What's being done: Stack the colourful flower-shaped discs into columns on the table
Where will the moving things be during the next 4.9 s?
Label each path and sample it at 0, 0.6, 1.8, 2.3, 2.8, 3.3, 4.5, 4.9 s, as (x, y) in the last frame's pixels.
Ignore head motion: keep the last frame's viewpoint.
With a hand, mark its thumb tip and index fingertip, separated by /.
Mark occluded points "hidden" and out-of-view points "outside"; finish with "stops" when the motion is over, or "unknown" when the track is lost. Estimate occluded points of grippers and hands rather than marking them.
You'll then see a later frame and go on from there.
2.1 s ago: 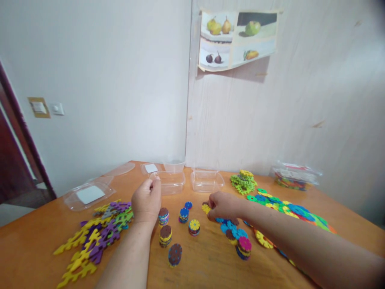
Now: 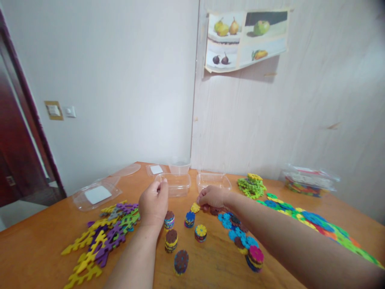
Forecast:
brown flower disc: (214, 211) hidden (219, 209) (218, 209) (197, 206) (195, 209) hidden hidden
brown flower disc: (206, 208) (206, 208) (206, 208) (206, 208) (206, 208) (212, 214) (194, 209) (193, 208)
right hand: (197, 206)/(201, 207) (198, 216)/(196, 209) (224, 215)/(218, 206) (223, 210)/(222, 209) (200, 207)/(205, 207) (216, 219)/(215, 214) (190, 211)/(198, 208) (194, 209)/(198, 206)

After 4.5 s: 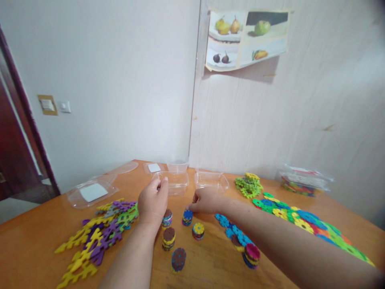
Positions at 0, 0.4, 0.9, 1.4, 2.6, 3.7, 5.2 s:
yellow flower disc: hidden hidden hidden (207, 202) (195, 204) hidden hidden
dark brown flower disc: (232, 217) (232, 217) (232, 217) (232, 217) (231, 217) (194, 205) hidden
right hand: (188, 210)/(195, 207) (192, 207)/(196, 205) (224, 209)/(226, 205) (209, 207)/(209, 201) (235, 222)/(231, 220) (228, 211)/(229, 208) (198, 213)/(196, 206)

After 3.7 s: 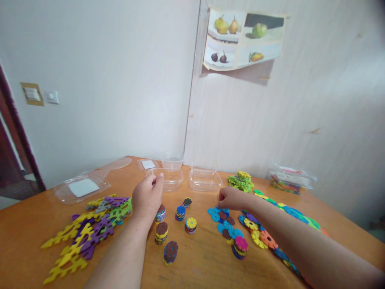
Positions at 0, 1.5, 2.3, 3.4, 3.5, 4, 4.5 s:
light blue flower disc: (216, 217) (216, 217) (215, 216) (192, 221) (192, 221) hidden hidden
light blue flower disc: (212, 211) (212, 211) (212, 211) (211, 213) (210, 213) (191, 221) (191, 221)
right hand: (220, 207)/(221, 204) (191, 209)/(190, 202) (216, 223)/(214, 216) (216, 220)/(214, 214) (215, 220)/(212, 215) (201, 216)/(200, 210) (223, 217)/(224, 210)

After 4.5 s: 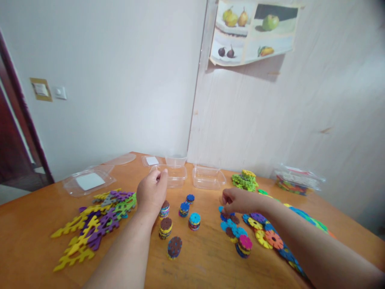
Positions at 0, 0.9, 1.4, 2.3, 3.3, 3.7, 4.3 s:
brown flower disc: (226, 213) (216, 222) (193, 196) (190, 197) hidden hidden hidden
light blue flower disc: hidden hidden (230, 212) (229, 210) (190, 197) stops
right hand: (227, 215)/(227, 208) (225, 234)/(221, 226) (195, 202)/(197, 197) (231, 212)/(232, 208) (191, 206)/(192, 192) (191, 205)/(192, 196) (223, 214)/(224, 210)

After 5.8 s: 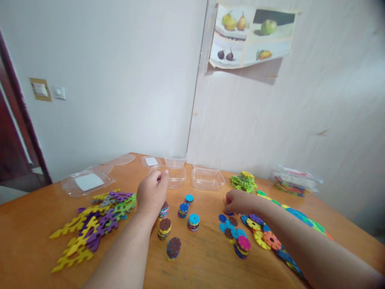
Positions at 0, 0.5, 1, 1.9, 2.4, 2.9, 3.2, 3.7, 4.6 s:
dark blue flower disc: (229, 212) (224, 209) (220, 207) (190, 196) stops
brown flower disc: (229, 233) (229, 233) (229, 233) (229, 233) (229, 233) (229, 233) (229, 233) (229, 233) (211, 223)
dark blue flower disc: (223, 218) (223, 218) (223, 218) (223, 218) (223, 218) (223, 218) (223, 218) (223, 218) (217, 211)
right hand: (230, 214)/(231, 215) (228, 214)/(227, 210) (223, 209)/(222, 205) (193, 192)/(193, 194) (190, 205)/(191, 199) (190, 205)/(192, 194) (192, 204)/(194, 196) (213, 210)/(215, 205) (222, 221)/(219, 213)

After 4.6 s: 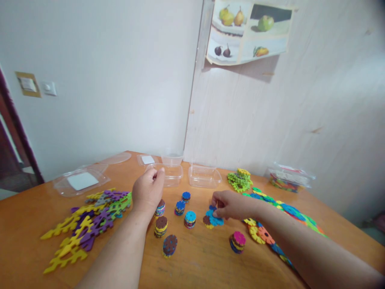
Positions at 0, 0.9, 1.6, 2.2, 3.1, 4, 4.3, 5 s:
light blue flower disc: (217, 215) (218, 217) (185, 194) (186, 195) hidden hidden hidden hidden
brown flower disc: (229, 218) (229, 218) (229, 218) (217, 212) (186, 195) stops
light blue flower disc: (215, 221) (214, 220) (214, 220) (214, 220) (214, 220) (214, 220) (211, 214) (202, 203)
right hand: (218, 218)/(215, 211) (225, 226)/(222, 217) (190, 198)/(189, 190) (223, 221)/(217, 212) (189, 198)/(189, 191) (191, 202)/(187, 191) (214, 221)/(210, 213) (205, 203)/(206, 201)

